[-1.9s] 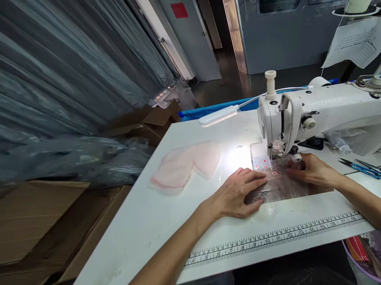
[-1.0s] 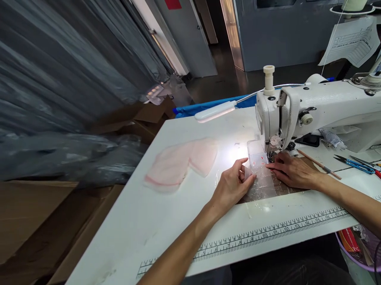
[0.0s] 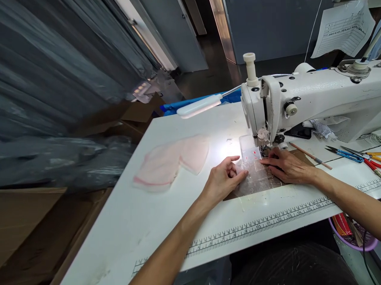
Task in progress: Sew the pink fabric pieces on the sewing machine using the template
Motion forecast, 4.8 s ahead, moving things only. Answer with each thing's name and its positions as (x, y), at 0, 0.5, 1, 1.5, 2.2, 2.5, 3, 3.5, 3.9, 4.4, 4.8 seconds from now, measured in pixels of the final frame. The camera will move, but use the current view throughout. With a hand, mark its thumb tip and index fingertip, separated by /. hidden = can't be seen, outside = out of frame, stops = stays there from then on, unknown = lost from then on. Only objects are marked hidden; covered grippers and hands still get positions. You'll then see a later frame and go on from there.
sheer pale pink fabric piece: (253, 173) (255, 173) (254, 173) (255, 172) (258, 169) (258, 169) (259, 169) (260, 166) (260, 166) (257, 161) (258, 158)
left hand: (246, 171)/(241, 159) (247, 172)/(241, 159) (246, 173)/(242, 159) (245, 170)/(241, 159) (260, 163)/(259, 157) (260, 166)/(259, 154) (261, 165)/(259, 155) (261, 166)/(259, 162) (260, 171)/(261, 164) (261, 163)/(259, 155) (258, 160)/(258, 156)
right hand: (268, 168)/(258, 163) (271, 167)/(260, 167) (275, 175)/(261, 178) (274, 176)/(261, 178) (271, 172)/(262, 170) (271, 172)/(261, 170) (271, 171)/(261, 170) (272, 170)/(262, 169) (271, 168)/(262, 166) (270, 167)/(261, 163) (275, 159)/(265, 158)

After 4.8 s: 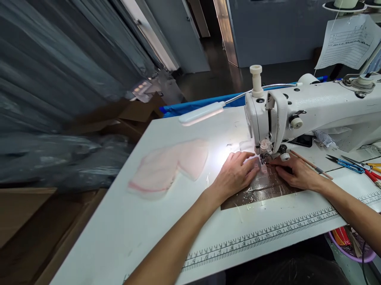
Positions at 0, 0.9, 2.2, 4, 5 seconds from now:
sheer pale pink fabric piece: (258, 165) (258, 167) (259, 165) (248, 152) (231, 132)
left hand: (259, 168)/(259, 163) (262, 176)/(264, 176) (264, 181)/(263, 184) (261, 178)/(259, 166) (238, 127)/(239, 128)
right hand: (276, 168)/(266, 166) (269, 176)/(265, 178) (274, 175)/(262, 173) unknown

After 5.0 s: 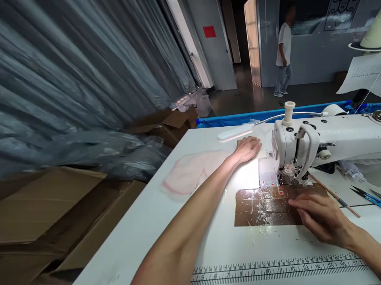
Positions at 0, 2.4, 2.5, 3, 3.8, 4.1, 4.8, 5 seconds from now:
sheer pale pink fabric piece: hidden (201, 183) (245, 215) (285, 251) (285, 205) (287, 205) (268, 202) (268, 202)
left hand: (260, 144)/(260, 145) (201, 176)/(206, 174) (236, 203)/(244, 201) (272, 232)/(296, 209) (276, 218)/(281, 207) (283, 239)/(280, 209) (262, 203)/(255, 184) (262, 199)/(252, 181)

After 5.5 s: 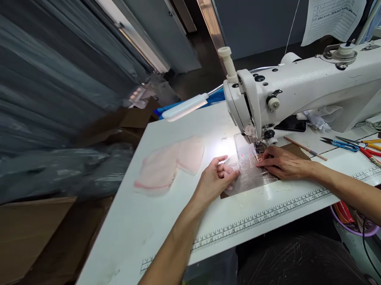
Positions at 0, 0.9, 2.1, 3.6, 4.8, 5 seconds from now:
sheer pale pink fabric piece: (245, 170) (245, 172) (253, 164) (254, 162) (251, 155) (251, 156)
left hand: (242, 171)/(229, 158) (238, 167)/(228, 156) (251, 160)/(257, 150) (255, 163)/(256, 156) (253, 168)/(254, 172) (250, 164)/(253, 167)
right hand: (264, 168)/(254, 167) (270, 176)/(258, 179) (266, 165)/(254, 166) (265, 163)/(256, 160) (269, 151)/(265, 156) (269, 154)/(264, 156)

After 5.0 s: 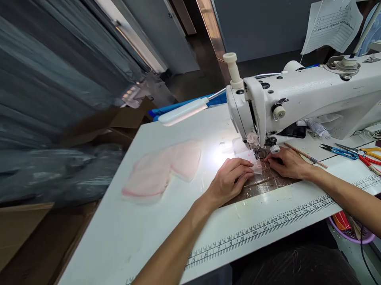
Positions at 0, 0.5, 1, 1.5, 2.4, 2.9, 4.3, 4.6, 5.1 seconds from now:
sheer pale pink fabric piece: (251, 162) (251, 165) (250, 161) (249, 159) (242, 149) (240, 147) (223, 135) (227, 135) (229, 134)
left hand: (250, 171)/(253, 174) (254, 176)/(256, 181) (253, 186)/(260, 182) (252, 184)/(258, 173) (255, 179)/(255, 161) (256, 178)/(254, 161) (213, 134)/(217, 133) (216, 136)/(218, 139) (192, 136)/(192, 132)
right hand: (269, 161)/(265, 162) (267, 166)/(256, 163) (268, 169)/(258, 168) (265, 167)/(257, 162) (265, 164)/(258, 162) (268, 151)/(271, 157) (272, 160)/(268, 161) (271, 159)/(267, 161) (271, 160)/(268, 164)

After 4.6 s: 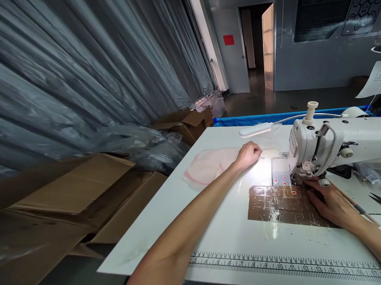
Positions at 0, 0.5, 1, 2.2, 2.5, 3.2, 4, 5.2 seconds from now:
sheer pale pink fabric piece: hidden hidden (206, 170) (294, 201) (299, 201) (287, 198) stops
left hand: (260, 151)/(260, 154) (243, 146)/(243, 143) (205, 158)/(206, 158) (273, 193)/(275, 179) (284, 202)/(286, 199) (283, 203)/(279, 187) (282, 198)/(275, 183) (283, 198)/(274, 184)
right hand: (310, 189)/(302, 189) (309, 190)/(303, 193) (308, 193)/(299, 183) (310, 192)/(309, 193) (309, 190)/(311, 193) (307, 184)/(300, 183) (303, 201)/(289, 195) (310, 211)/(294, 210)

